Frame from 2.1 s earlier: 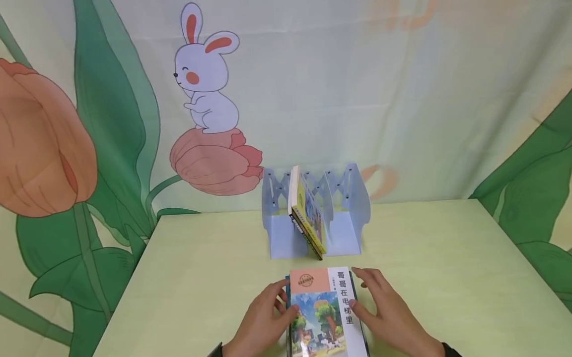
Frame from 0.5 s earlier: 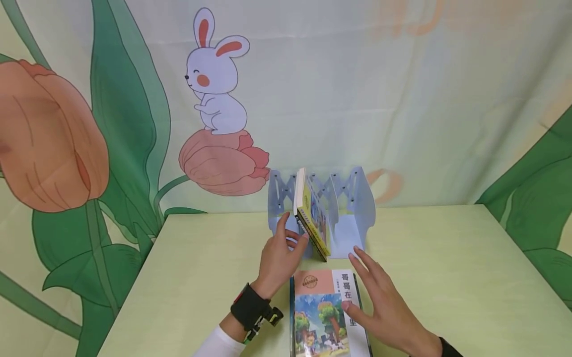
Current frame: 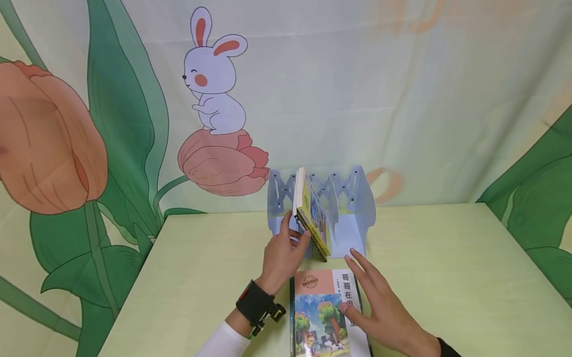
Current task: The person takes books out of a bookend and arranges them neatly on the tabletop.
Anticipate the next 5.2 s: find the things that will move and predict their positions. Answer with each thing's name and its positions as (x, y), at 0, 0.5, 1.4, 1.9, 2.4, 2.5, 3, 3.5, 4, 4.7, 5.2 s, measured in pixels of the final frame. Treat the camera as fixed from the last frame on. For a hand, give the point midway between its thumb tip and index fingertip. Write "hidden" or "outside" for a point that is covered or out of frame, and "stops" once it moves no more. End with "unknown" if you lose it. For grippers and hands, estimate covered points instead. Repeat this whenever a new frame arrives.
dark Sherlock Holmes book: (303, 227) (302, 227) (302, 227) (300, 225) (297, 219) (297, 220) (295, 216) (294, 214) (292, 212) (291, 207) (290, 204)
left hand: (292, 217) (294, 214) (294, 210) (291, 211) (290, 209) (290, 209) (290, 210) (288, 207) (287, 205) stops

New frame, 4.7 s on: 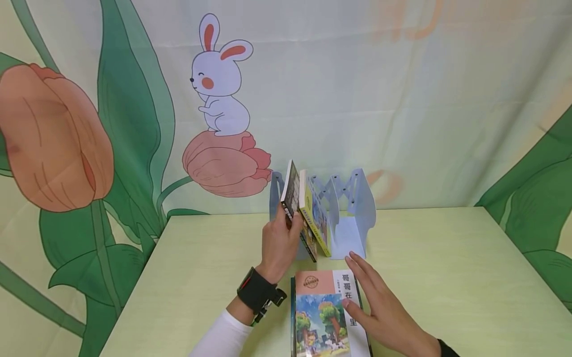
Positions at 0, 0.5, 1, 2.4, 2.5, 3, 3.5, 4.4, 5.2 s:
dark Sherlock Holmes book: (295, 206) (293, 203) (292, 201) (284, 194) (284, 194) (278, 191) (283, 186) (306, 214) (314, 238)
left hand: (287, 205) (286, 204) (284, 204) (274, 202) (273, 203) (266, 203) (263, 202) (278, 219) (282, 230)
right hand: (332, 267) (333, 267) (333, 267) (332, 265) (332, 265) (332, 263) (333, 261) (344, 246) (343, 242)

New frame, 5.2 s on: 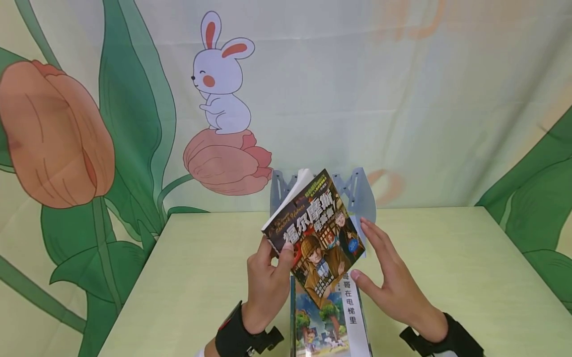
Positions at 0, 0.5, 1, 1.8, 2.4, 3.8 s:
dark Sherlock Holmes book: (315, 236) (316, 252) (319, 263) (323, 277) (326, 284) (329, 285)
left hand: (282, 228) (281, 234) (283, 243) (286, 251) (285, 251) (285, 244)

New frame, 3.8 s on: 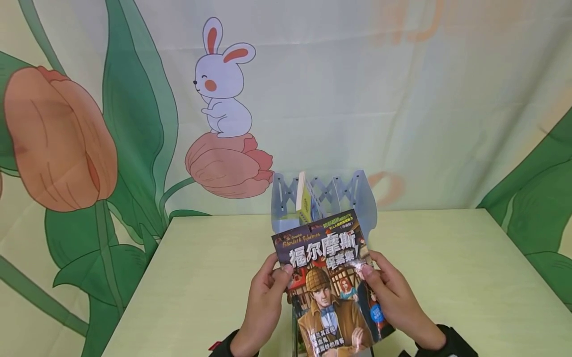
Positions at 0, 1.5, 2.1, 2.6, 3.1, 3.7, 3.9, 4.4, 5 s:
dark Sherlock Holmes book: (331, 288) (335, 283) (333, 292) (332, 301) (330, 311) (332, 319) stops
left hand: (286, 246) (285, 257) (286, 261) (289, 271) (290, 278) (291, 287) stops
right hand: (346, 250) (353, 248) (350, 261) (348, 269) (346, 277) (346, 287) stops

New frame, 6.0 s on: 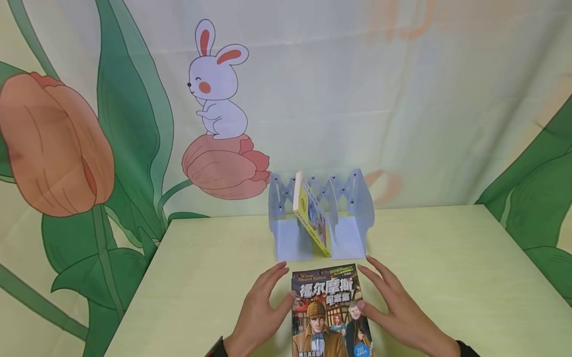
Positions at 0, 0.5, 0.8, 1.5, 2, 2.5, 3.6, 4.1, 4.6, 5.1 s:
left hand: (285, 267) (290, 249) (292, 242) (289, 226) (286, 215) (291, 210) (295, 202) (295, 202) (295, 198) (293, 195)

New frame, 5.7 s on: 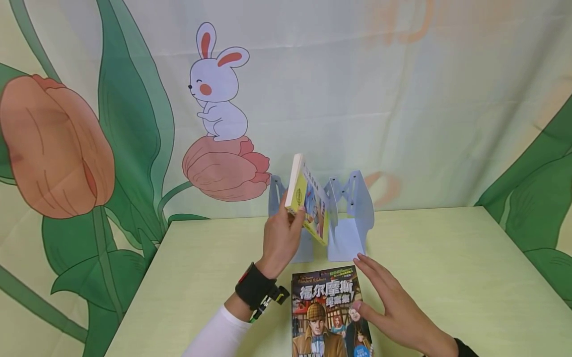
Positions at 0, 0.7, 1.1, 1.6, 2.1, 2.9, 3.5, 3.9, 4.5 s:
yellow and white book: (307, 200) (304, 193) (300, 186) (299, 190) (303, 201) (309, 221) (318, 239) (324, 249) (327, 260)
left hand: (292, 195) (285, 190) (280, 187) (277, 193) (277, 199) (283, 216) (288, 229) (291, 235) (289, 243)
right hand: (340, 268) (341, 267) (341, 266) (345, 262) (346, 245) (348, 227) (349, 220) (347, 219) (342, 225)

